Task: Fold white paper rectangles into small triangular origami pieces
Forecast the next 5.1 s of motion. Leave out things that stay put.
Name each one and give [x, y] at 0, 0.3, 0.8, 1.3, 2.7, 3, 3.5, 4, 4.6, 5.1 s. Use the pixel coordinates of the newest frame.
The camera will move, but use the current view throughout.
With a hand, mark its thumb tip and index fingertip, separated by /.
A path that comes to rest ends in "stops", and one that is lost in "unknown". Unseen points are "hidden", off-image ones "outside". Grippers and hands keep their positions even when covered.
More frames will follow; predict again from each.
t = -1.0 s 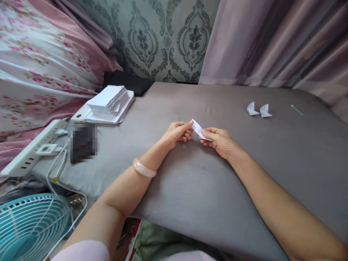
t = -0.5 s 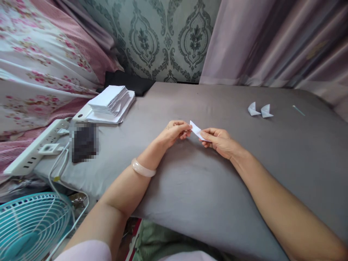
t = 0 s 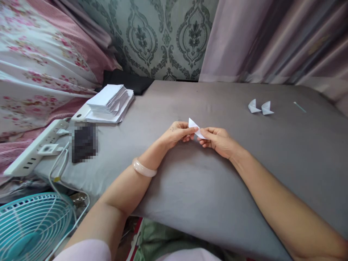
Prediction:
white folded origami piece: [196, 128] [194, 128] [195, 125] [196, 127] [194, 127] [196, 133] [197, 137] [197, 137] [201, 140] [201, 143]
left hand: [200, 129]/[195, 135] [198, 128]/[192, 134] [200, 128]/[197, 132] [198, 124]/[196, 128] [196, 125]/[197, 124] [195, 127]/[198, 129] [196, 134]/[200, 135] [198, 132]/[199, 138] stops

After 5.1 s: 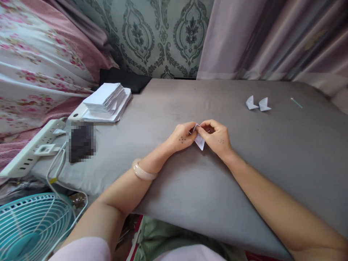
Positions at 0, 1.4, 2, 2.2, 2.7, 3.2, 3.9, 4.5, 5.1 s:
white folded origami piece: [200, 140] [196, 128] [194, 132] [194, 133] [196, 133] [196, 129] [198, 130] [197, 133] [195, 133]
left hand: [197, 131]/[197, 135] [188, 127]/[192, 126] [188, 131]/[190, 128] [190, 129]/[188, 123] [192, 134]/[197, 127] [192, 132]/[192, 132] [197, 128]/[196, 131] [192, 135]/[191, 136] [192, 135]/[191, 133]
right hand: [197, 127]/[199, 128] [201, 128]/[197, 128] [202, 134]/[199, 135] [198, 139]/[196, 138] [198, 138]/[197, 142] [195, 134]/[196, 139] [199, 130]/[197, 134] [197, 138]/[198, 139] [201, 133]/[200, 128]

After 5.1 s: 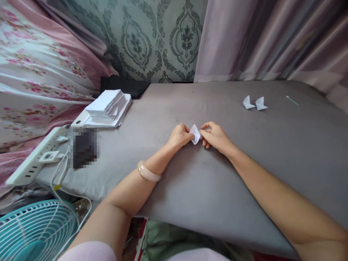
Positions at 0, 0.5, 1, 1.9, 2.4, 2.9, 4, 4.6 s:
white folded origami piece: [195, 134] [194, 134] [194, 133] [193, 131] [198, 126] [236, 104] [236, 100] [236, 100]
left hand: [192, 136]/[190, 134] [192, 138]/[192, 138] [191, 139]/[191, 137] [192, 119]/[188, 122] [189, 118]/[190, 122] [187, 121]/[188, 125] [188, 127]/[190, 128] [98, 102]/[102, 102]
right hand: [200, 135]/[199, 129] [203, 143]/[195, 141] [201, 144]/[194, 142] [199, 143]/[197, 143] [204, 137]/[201, 137] [238, 111]/[235, 112] [209, 138]/[207, 133] [209, 137]/[207, 132]

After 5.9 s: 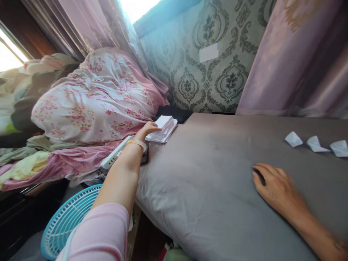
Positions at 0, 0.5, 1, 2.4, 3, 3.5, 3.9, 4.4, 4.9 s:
white paper sheet: hidden hidden hidden [166, 119] [156, 104] [238, 173] [231, 172] [229, 172] [234, 171]
left hand: [163, 130]/[158, 129] [163, 130]/[158, 130] [164, 124]/[160, 125] [172, 117]/[167, 118] [151, 104]/[151, 102] [223, 148]/[225, 152] [218, 152]/[219, 153] [216, 148]/[216, 152] [210, 155]/[215, 152]
right hand: [255, 174]/[253, 168] [255, 174]/[253, 168] [255, 174]/[253, 168] [256, 175]/[253, 169] [256, 174]/[253, 168] [268, 166]/[255, 166] [240, 176]/[244, 162] [241, 177]/[238, 174] [247, 177]/[242, 174]

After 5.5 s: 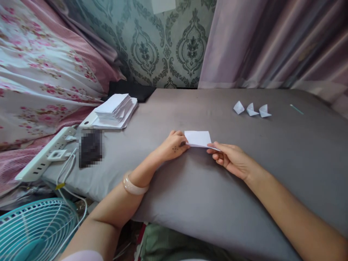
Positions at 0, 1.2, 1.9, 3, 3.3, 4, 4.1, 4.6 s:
left hand: [188, 146]/[187, 148] [188, 143]/[184, 143] [196, 146]/[196, 145] [193, 134]/[194, 135] [192, 134]/[195, 133] [192, 136]/[194, 134] stops
right hand: [214, 143]/[211, 145] [203, 152]/[199, 143] [207, 146]/[204, 143] [208, 135]/[206, 137] [212, 131]/[207, 136] [210, 131]/[209, 136] [209, 132]/[209, 136] [208, 134]/[209, 136]

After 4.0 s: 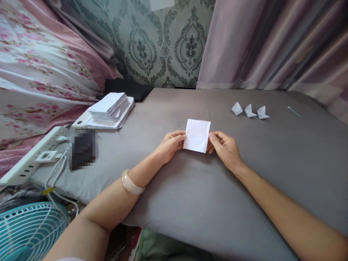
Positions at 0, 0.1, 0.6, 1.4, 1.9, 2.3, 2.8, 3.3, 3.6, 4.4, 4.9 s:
left hand: [189, 137]/[192, 136] [189, 138]/[192, 135] [191, 139]/[191, 137] [190, 139]/[190, 138] [194, 141]/[196, 139] [196, 138]/[194, 140] [195, 135]/[195, 135] [195, 136]/[193, 137] [198, 142]/[196, 141] [192, 138]/[187, 131] [190, 131]/[188, 135]
right hand: [208, 133]/[207, 138] [207, 134]/[206, 138] [206, 136]/[206, 137] [206, 142]/[202, 138] [206, 134]/[208, 135] [204, 137]/[209, 130] [204, 138]/[203, 137] [202, 139]/[203, 141] [201, 140]/[202, 143] [204, 136]/[203, 143] [205, 137]/[202, 136]

